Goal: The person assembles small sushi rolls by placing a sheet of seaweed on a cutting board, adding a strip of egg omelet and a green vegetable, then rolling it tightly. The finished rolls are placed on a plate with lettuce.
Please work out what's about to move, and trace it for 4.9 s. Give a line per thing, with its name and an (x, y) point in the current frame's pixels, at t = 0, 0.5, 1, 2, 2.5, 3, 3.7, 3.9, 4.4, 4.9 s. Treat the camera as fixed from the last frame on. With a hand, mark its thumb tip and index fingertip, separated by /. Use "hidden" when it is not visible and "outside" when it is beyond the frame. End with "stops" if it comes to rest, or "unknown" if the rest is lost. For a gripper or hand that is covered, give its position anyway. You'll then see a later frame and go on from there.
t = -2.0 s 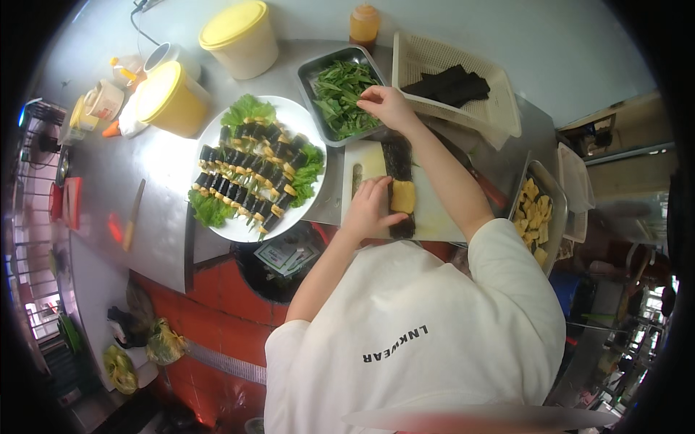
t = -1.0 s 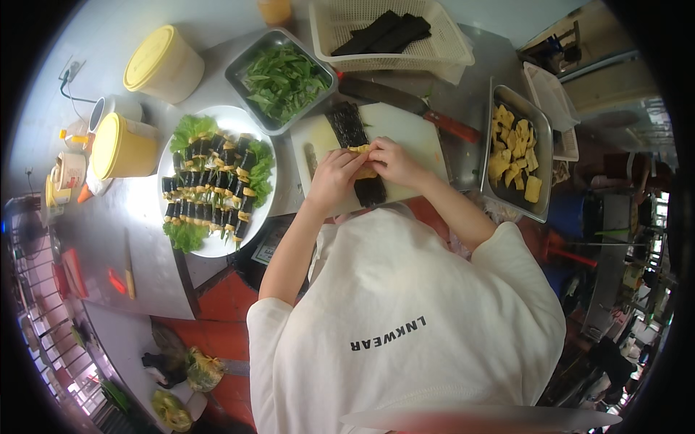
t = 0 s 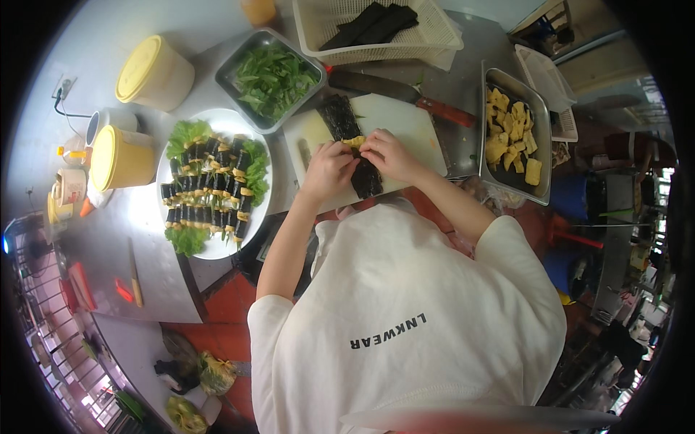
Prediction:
dark seaweed strip: (353, 150) (355, 150) (352, 145) (350, 136) (348, 126) (349, 124) (344, 109) (344, 108) (347, 102) (293, 128)
yellow omelet piece: (354, 144) (356, 145) (353, 145) hidden hidden (343, 135) (339, 118) (338, 113) (336, 102) hidden
left hand: (356, 164)/(354, 158) (358, 161)/(356, 152) (355, 153)/(350, 135) (353, 146)/(352, 136) (351, 145)/(350, 132) (358, 159)/(339, 114) (341, 119)/(340, 110) (344, 120)/(342, 110) (337, 106)/(331, 97) (288, 131)/(288, 127)
right hand: (365, 156)/(362, 149) (366, 159)/(364, 148) (367, 158)/(363, 145) (364, 146)/(356, 135) (360, 132)/(354, 123) (360, 136)/(354, 128) (355, 126)/(348, 115) (355, 116)/(349, 106) (356, 108)/(348, 95) (355, 134)/(348, 118)

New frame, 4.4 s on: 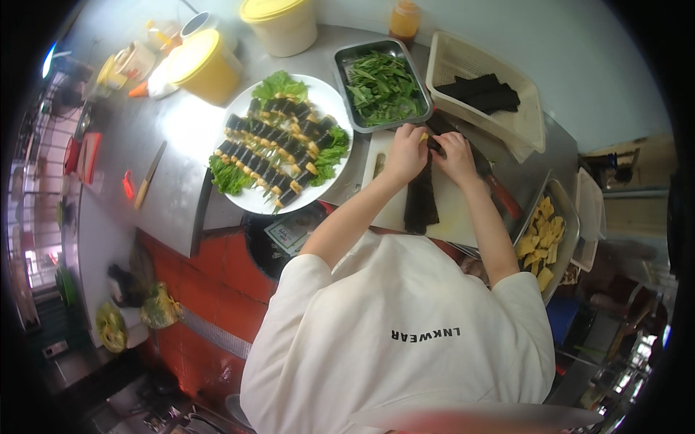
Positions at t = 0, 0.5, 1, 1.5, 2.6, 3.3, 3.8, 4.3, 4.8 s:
dark seaweed strip: (433, 143) (378, 138) (311, 116) (325, 125) stops
yellow omelet piece: (544, 278) (544, 278) (544, 278) (544, 278) (552, 221) (417, 196) stops
green vegetable leaf: hidden hidden hidden hidden hidden hidden (382, 95) (377, 106) (399, 150)
left hand: (424, 142)/(423, 132) (374, 138)/(374, 134) (344, 127)/(347, 121) (404, 205)/(412, 175) (406, 219)/(416, 176) (415, 227)/(420, 167) (418, 215)/(416, 164) (351, 129)/(348, 114) (394, 152)/(398, 148)
right hand: (435, 152)/(435, 137) (425, 173)/(427, 157) (420, 191)/(423, 172) (434, 196)/(445, 170) (555, 223)/(559, 217) (402, 127)/(401, 119) (381, 97)/(381, 95) (382, 103)/(378, 104) (410, 149)/(406, 140)

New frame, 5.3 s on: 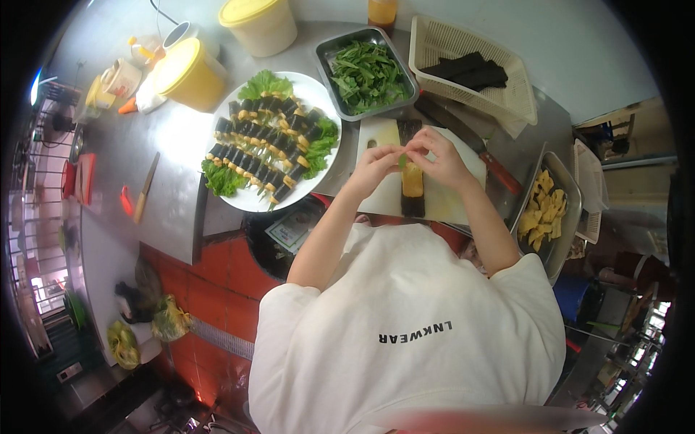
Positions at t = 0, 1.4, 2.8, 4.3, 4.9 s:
dark seaweed strip: (412, 166) (411, 163) (410, 171) (411, 151) (412, 137)
yellow omelet piece: (413, 181) (412, 178) (410, 167) hidden hidden
left hand: (400, 153)/(410, 150) (401, 199)/(405, 184) (406, 177)/(405, 169) (404, 160)/(410, 151) (406, 146)/(408, 136)
right hand: (412, 156)/(407, 150) (420, 211)/(419, 205) (416, 188)/(413, 175) (414, 161)/(413, 151) (418, 145)/(414, 134)

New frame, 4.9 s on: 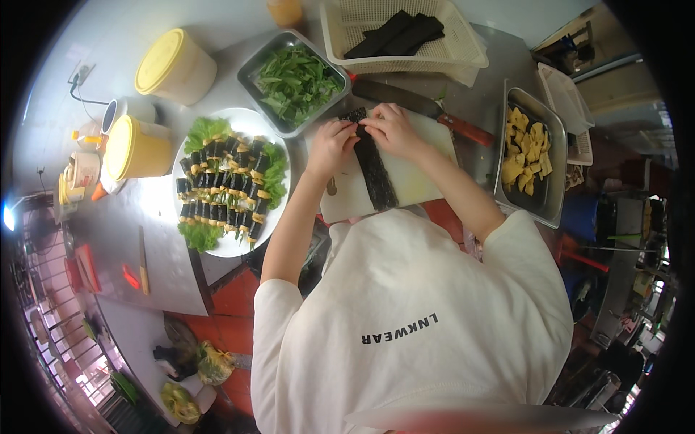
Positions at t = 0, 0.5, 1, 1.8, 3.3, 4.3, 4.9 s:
dark seaweed strip: (361, 126) (353, 107) (352, 121) (239, 128) (247, 130) stops
yellow omelet piece: hidden hidden hidden hidden (409, 154) (377, 176) (379, 175)
green vegetable leaf: hidden hidden hidden hidden hidden (300, 90) (320, 100)
left hand: (358, 137)/(356, 126) (354, 124)/(352, 112) (345, 130)/(345, 131) (253, 130)/(236, 122) (356, 179)/(353, 166) (374, 182)/(374, 174) (376, 180)/(367, 167)
right hand: (371, 130)/(363, 122) (364, 115)/(357, 108) (361, 124)/(350, 112) (440, 133)/(442, 124) (414, 151)/(410, 141) (305, 98)/(307, 91) (326, 103)/(323, 100)

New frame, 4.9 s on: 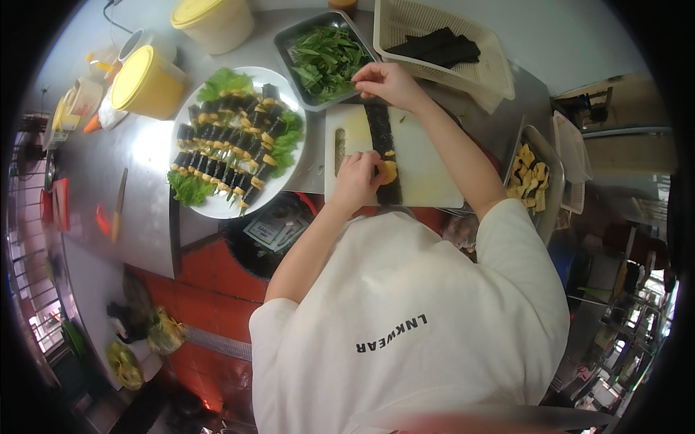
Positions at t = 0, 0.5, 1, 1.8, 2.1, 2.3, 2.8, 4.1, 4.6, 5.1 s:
green vegetable leaf: (352, 84) (385, 167) hidden hidden hidden hidden hidden hidden hidden hidden
small omelet crumb: (389, 153) (389, 153) (389, 153) (385, 149) (341, 172) (298, 197) hidden hidden hidden hidden
left hand: (382, 176)/(378, 161) (381, 178)/(386, 169) (379, 189)/(382, 174) (384, 201)/(381, 174) (383, 198)/(381, 173) (380, 200)/(376, 177) (378, 193)/(382, 172) (381, 171)/(381, 164) (378, 164)/(378, 156) (379, 161)/(381, 152)
right hand: (357, 88)/(354, 84) (391, 172)/(388, 166) (397, 205)/(395, 194) (386, 155)/(386, 148) (381, 134)/(384, 128) (334, 178)/(331, 160) (398, 204)/(395, 193) (390, 172)/(388, 162) (387, 168)/(385, 158) (386, 161)/(385, 152)

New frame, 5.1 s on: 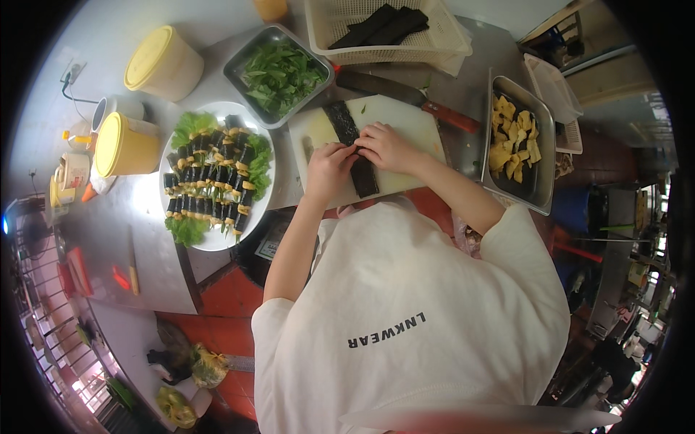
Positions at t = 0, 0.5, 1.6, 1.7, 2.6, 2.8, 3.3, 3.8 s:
dark seaweed strip: (354, 146) (351, 146) (348, 133) (347, 129) (343, 120) (341, 116) (337, 112) (335, 109)
left hand: (354, 156)/(353, 148) (355, 167)/(343, 132) (363, 180)/(348, 136) (364, 179)/(347, 134) (368, 178)/(342, 128) (368, 179)/(340, 126) (367, 188)/(339, 124) (366, 185)/(340, 117)
right hand: (362, 155)/(358, 146) (365, 155)/(358, 146) (357, 138)/(351, 129) (356, 137)/(351, 128) (353, 122)/(347, 117) (352, 120)/(345, 113) (349, 114)/(344, 110) (346, 114)/(341, 105)

